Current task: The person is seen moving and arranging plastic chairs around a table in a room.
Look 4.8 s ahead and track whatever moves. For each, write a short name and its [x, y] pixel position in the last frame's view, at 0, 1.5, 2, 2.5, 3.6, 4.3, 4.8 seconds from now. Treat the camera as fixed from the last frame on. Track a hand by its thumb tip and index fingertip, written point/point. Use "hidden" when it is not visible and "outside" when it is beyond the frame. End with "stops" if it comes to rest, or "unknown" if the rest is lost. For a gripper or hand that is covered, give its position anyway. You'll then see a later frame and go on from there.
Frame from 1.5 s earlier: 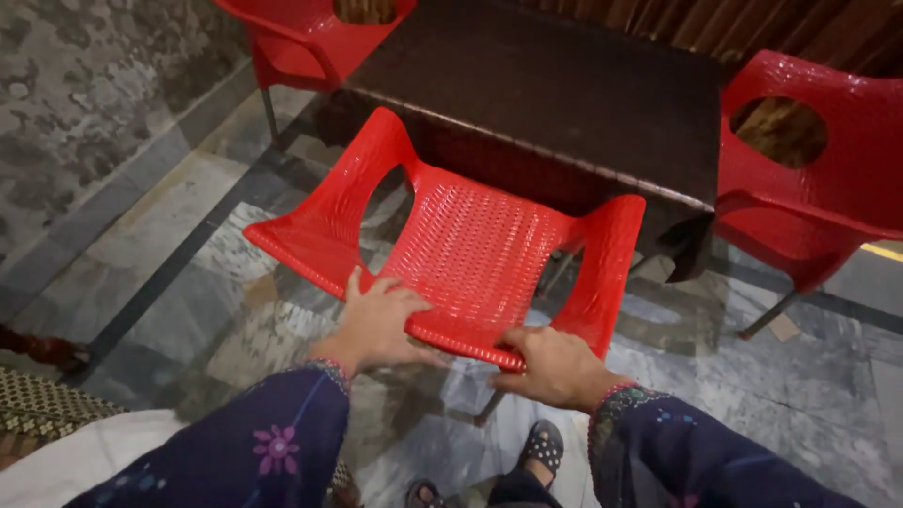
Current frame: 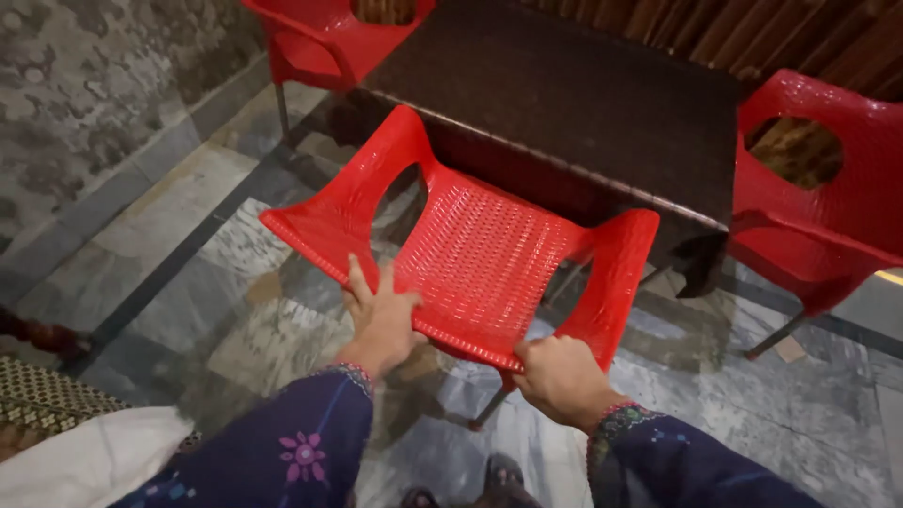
left hand: [424, 342]/[422, 305] [412, 362]/[412, 328] [404, 361]/[406, 327] [444, 345]/[436, 327] [418, 362]/[419, 300] [370, 260]/[357, 242] [380, 168]/[372, 157]
right hand: [513, 374]/[530, 370] [500, 382]/[522, 379] [501, 384]/[516, 380] [537, 373]/[546, 368] [520, 390]/[542, 353] [471, 282]/[493, 306] [455, 165]/[474, 186]

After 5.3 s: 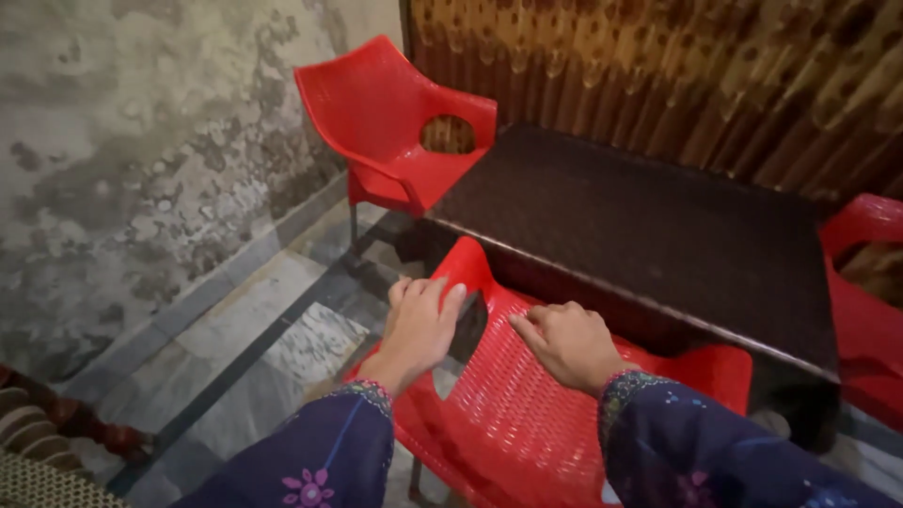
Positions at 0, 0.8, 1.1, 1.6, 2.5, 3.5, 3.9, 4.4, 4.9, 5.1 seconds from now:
red plastic armchair: [395, 141] [395, 141] [395, 141] [395, 141] [395, 141] [395, 141] [395, 141] [446, 122] [446, 130] [448, 130]
left hand: [457, 293]/[444, 281] [391, 195]/[390, 194] [375, 162]/[377, 168] [385, 124]/[386, 131] [419, 90]/[414, 98] [412, 128]/[420, 111] [416, 147]/[419, 144] [414, 170]/[423, 160] [411, 174]/[426, 170] [411, 174]/[428, 172]
right hand: [516, 320]/[530, 331] [432, 215]/[454, 235] [411, 185]/[432, 203] [416, 136]/[433, 154] [463, 112]/[476, 125] [453, 133]/[464, 133] [464, 170]/[480, 163] [481, 194]/[494, 184] [496, 207]/[495, 190] [499, 206]/[495, 191]

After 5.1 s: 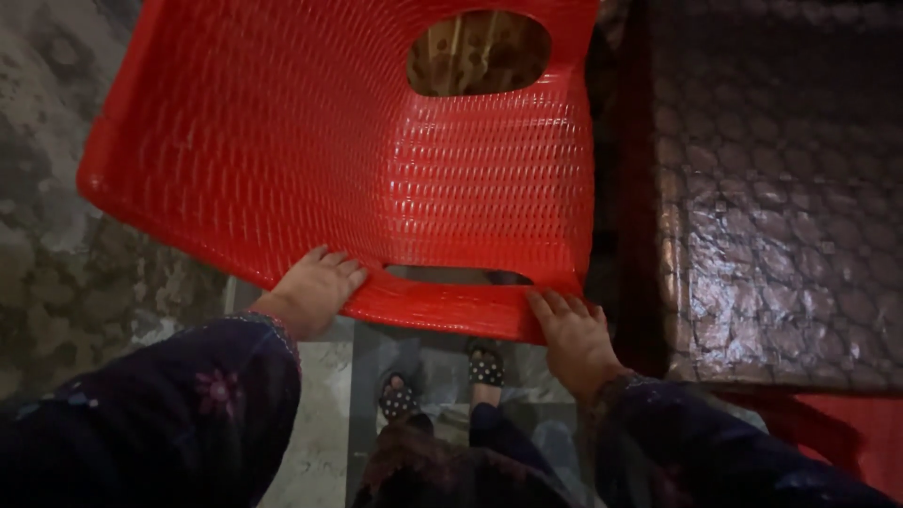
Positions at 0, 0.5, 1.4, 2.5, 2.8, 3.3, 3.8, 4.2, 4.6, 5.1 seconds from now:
red plastic armchair: [374, 158] [373, 161] [367, 160] [348, 181] [341, 204] [341, 204] [341, 190] [335, 189] [325, 187] [360, 156]
left hand: [328, 306]/[362, 268] [330, 311]/[366, 280] [326, 326]/[370, 300] [257, 348]/[307, 317] [220, 345]/[270, 303] [166, 328]/[155, 221] [157, 208]/[131, 136] [161, 212]/[133, 145] [144, 211]/[118, 159] [130, 180]/[83, 124]
right hand: [560, 340]/[534, 289] [558, 347]/[536, 296] [545, 385]/[543, 314] [520, 428]/[519, 376] [500, 422]/[500, 362] [456, 382]/[457, 311] [395, 322]/[392, 250] [397, 315]/[394, 249] [421, 359]/[421, 281] [459, 385]/[474, 318]

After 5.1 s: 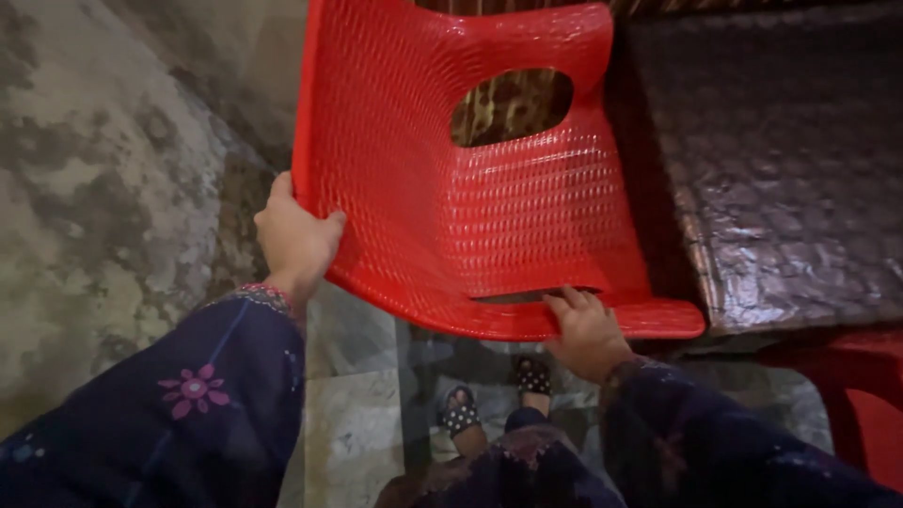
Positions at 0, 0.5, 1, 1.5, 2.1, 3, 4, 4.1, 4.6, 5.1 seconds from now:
red plastic armchair: [459, 183] [455, 189] [460, 184] [463, 184] [469, 179] [465, 182] [468, 181] [464, 180] [460, 186] [477, 218]
left hand: [337, 212]/[307, 179] [332, 219]/[304, 185] [333, 224]/[307, 193] [331, 219]/[310, 189] [337, 199]/[318, 168] [338, 208]/[321, 179] [336, 195]/[321, 170] [332, 198]/[315, 169] [332, 199]/[315, 171] [357, 253]/[307, 184]
right hand: [548, 344]/[550, 294] [579, 339]/[557, 299] [591, 347]/[559, 304] [593, 349]/[557, 304] [585, 349]/[554, 302] [586, 348]/[557, 305] [571, 349]/[563, 304] [578, 340]/[573, 300] [568, 351]/[584, 310] [604, 359]/[630, 312]

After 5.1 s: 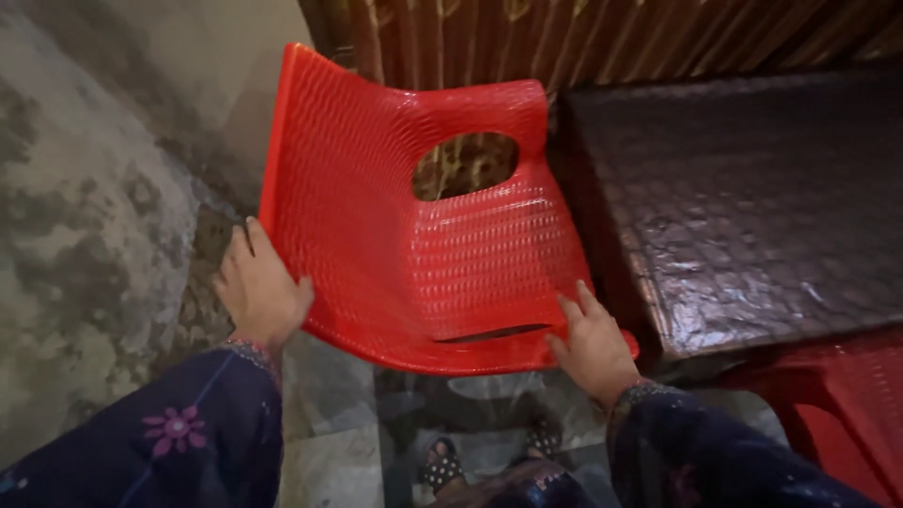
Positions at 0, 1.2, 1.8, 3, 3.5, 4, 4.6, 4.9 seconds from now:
left hand: [306, 279]/[247, 218] [844, 441]/[839, 355] outside unknown
right hand: [550, 337]/[563, 292] outside outside unknown

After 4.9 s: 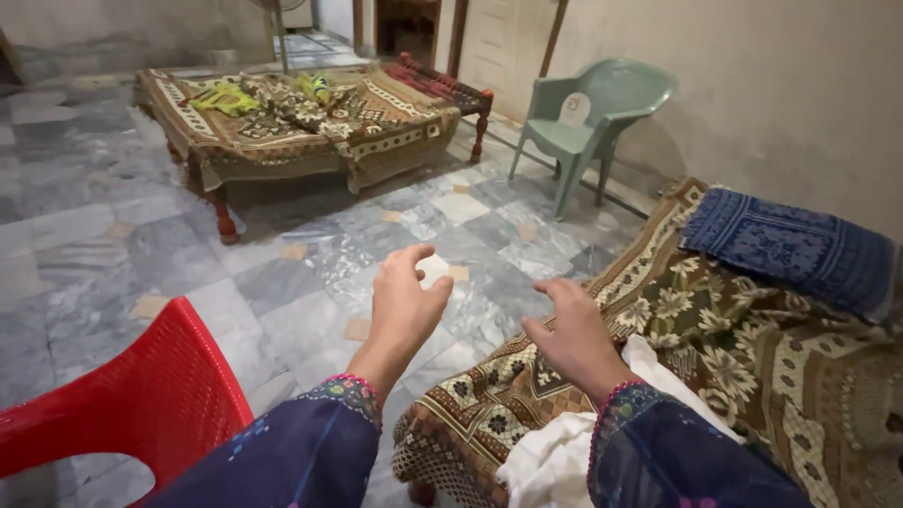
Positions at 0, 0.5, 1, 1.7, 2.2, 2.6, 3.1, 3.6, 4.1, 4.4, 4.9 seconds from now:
left hand: [445, 278]/[429, 248] [461, 227]/[444, 200] [468, 216]/[451, 194] [440, 181]/[433, 162] [431, 173]/[427, 157] [448, 162]/[445, 148] [518, 145]/[516, 133] [552, 124]/[552, 115] [560, 113]/[560, 105] [557, 102]/[557, 95] [571, 91]/[570, 84]
right hand: [527, 320]/[536, 286] [522, 259]/[529, 231] [523, 250]/[529, 224] [497, 230]/[509, 210] [472, 216]/[485, 200] [485, 202]/[498, 186] [548, 179]/[560, 166] [581, 165]/[593, 153] [591, 148]/[604, 139] [591, 136]/[603, 128] [598, 116]/[607, 107]

